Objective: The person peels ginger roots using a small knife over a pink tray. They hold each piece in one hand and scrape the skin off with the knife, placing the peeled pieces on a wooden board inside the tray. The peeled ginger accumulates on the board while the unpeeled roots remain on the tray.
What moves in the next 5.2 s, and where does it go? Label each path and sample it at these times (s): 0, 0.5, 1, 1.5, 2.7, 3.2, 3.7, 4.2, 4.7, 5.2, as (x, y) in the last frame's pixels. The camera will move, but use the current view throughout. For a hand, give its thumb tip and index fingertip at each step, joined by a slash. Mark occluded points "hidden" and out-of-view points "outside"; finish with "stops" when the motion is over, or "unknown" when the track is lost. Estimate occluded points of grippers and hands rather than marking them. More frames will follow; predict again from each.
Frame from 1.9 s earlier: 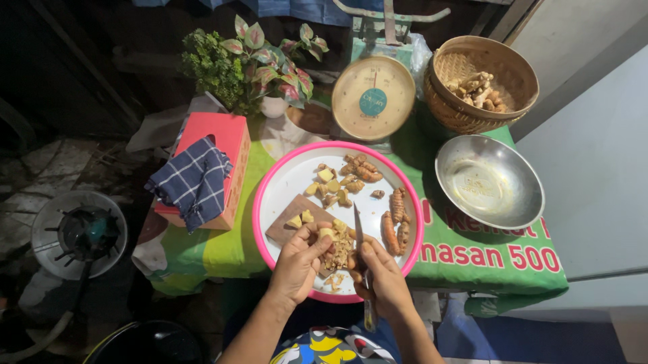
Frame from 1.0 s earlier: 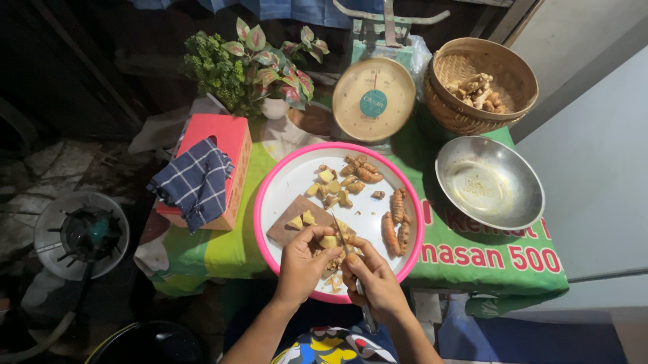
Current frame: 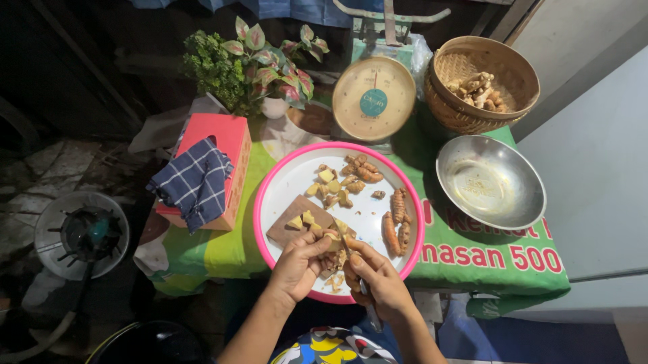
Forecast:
small steel knife: (357, 277) (355, 271) (347, 261) (359, 265) (360, 262) (351, 259) (354, 255) (359, 266) (379, 256) (379, 258)
peeled ginger chunk: (332, 242) (330, 247) (326, 244) (328, 241) (335, 246) (334, 249) (326, 246) (328, 246) (301, 223) hidden
left hand: (324, 239)/(331, 235) (323, 238)/(333, 236) (328, 244)/(329, 236) (325, 240)/(332, 237) (329, 238)/(339, 235) (327, 239)/(336, 236) (319, 232)/(331, 242) (323, 239)/(330, 243) (308, 230)/(303, 213) (319, 229)/(318, 215)
right hand: (355, 256)/(343, 243) (354, 256)/(340, 243) (341, 267)/(338, 235) (361, 253)/(352, 239) (357, 251)/(353, 226) (352, 255)/(343, 236) (355, 252)/(344, 232) (358, 253)/(344, 236) (381, 231)/(368, 227) (371, 240)/(366, 244)

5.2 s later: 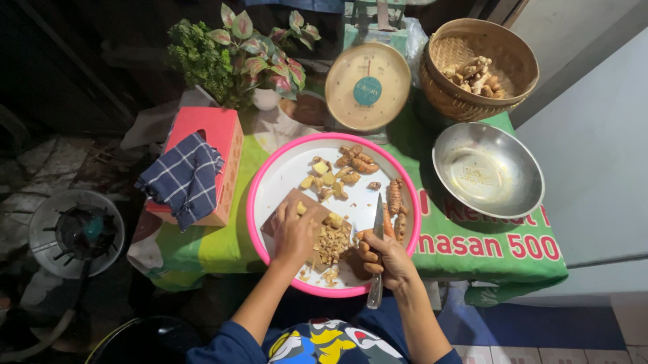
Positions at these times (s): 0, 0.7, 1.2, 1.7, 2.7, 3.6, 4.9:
small steel knife: (377, 251) (383, 249) (366, 243) (368, 244) (341, 245) stops
ginger piece with brown skin: (324, 193) (324, 193) (323, 194) (322, 194) (322, 234) (328, 239) (332, 241)
left hand: (316, 223)/(315, 209) (319, 223)/(328, 220) (323, 215)/(327, 194) (321, 202)/(322, 187) (331, 246)/(329, 219) (330, 242)/(336, 232) (334, 246)/(339, 239)
right hand: (368, 233)/(364, 237) (378, 230)/(371, 224) (366, 233)/(374, 206) (380, 224)/(374, 209) (346, 267)/(346, 232) (346, 268)/(346, 240) (350, 269)/(346, 240)

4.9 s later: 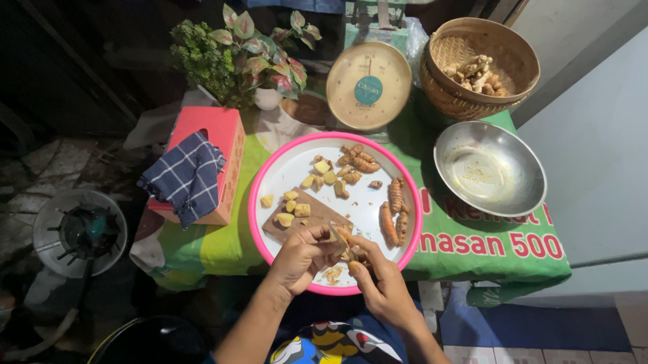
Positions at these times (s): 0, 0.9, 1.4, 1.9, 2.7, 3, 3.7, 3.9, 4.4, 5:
small steel knife: (343, 246) (372, 223) (397, 215) (374, 210) (346, 240) (344, 240) (337, 228) (339, 228) (354, 242) (338, 255)
ginger piece with brown skin: (335, 238) (340, 230) (304, 209) (325, 220) (333, 220) (333, 221) (326, 213) (325, 217) (331, 213) (322, 216)
left hand: (336, 243)/(341, 237) (341, 237)/(346, 222) (306, 213)/(311, 199) (317, 220)/(321, 209) (330, 230)/(331, 209) (332, 231)/(330, 211) (320, 228)/(322, 203) (327, 225)/(325, 206) (325, 215)/(325, 205) (319, 216)/(322, 211)
right hand: (353, 266)/(349, 237) (382, 230)/(376, 234) (384, 215)/(388, 206) (372, 218)/(368, 192) (347, 259)/(344, 224) (347, 260)/(344, 224) (338, 247)/(337, 215) (340, 243)/(339, 212) (356, 228)/(348, 212) (330, 233)/(331, 213)

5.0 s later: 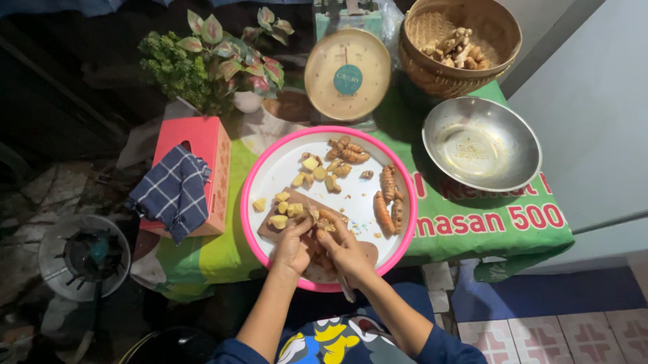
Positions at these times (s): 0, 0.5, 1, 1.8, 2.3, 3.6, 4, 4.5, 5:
small steel knife: (331, 255) (334, 246) (365, 234) (328, 236) (325, 236) (333, 236) (327, 236) (327, 234) (346, 237)
ginger piece with brown skin: (313, 216) (315, 220) (319, 219) (322, 220) (319, 222) (319, 222) (319, 224) (321, 227) (318, 222)
left hand: (309, 217)/(313, 212) (315, 218)/(315, 214) (318, 221)/(316, 211) stops
right hand: (320, 234)/(321, 213) (325, 229)/(323, 216) (371, 210)/(350, 213) (331, 247)/(329, 223) (327, 248)/(323, 221) (332, 248)/(330, 224) (328, 249)/(322, 224) (326, 239)/(328, 224) (339, 242)/(335, 223)

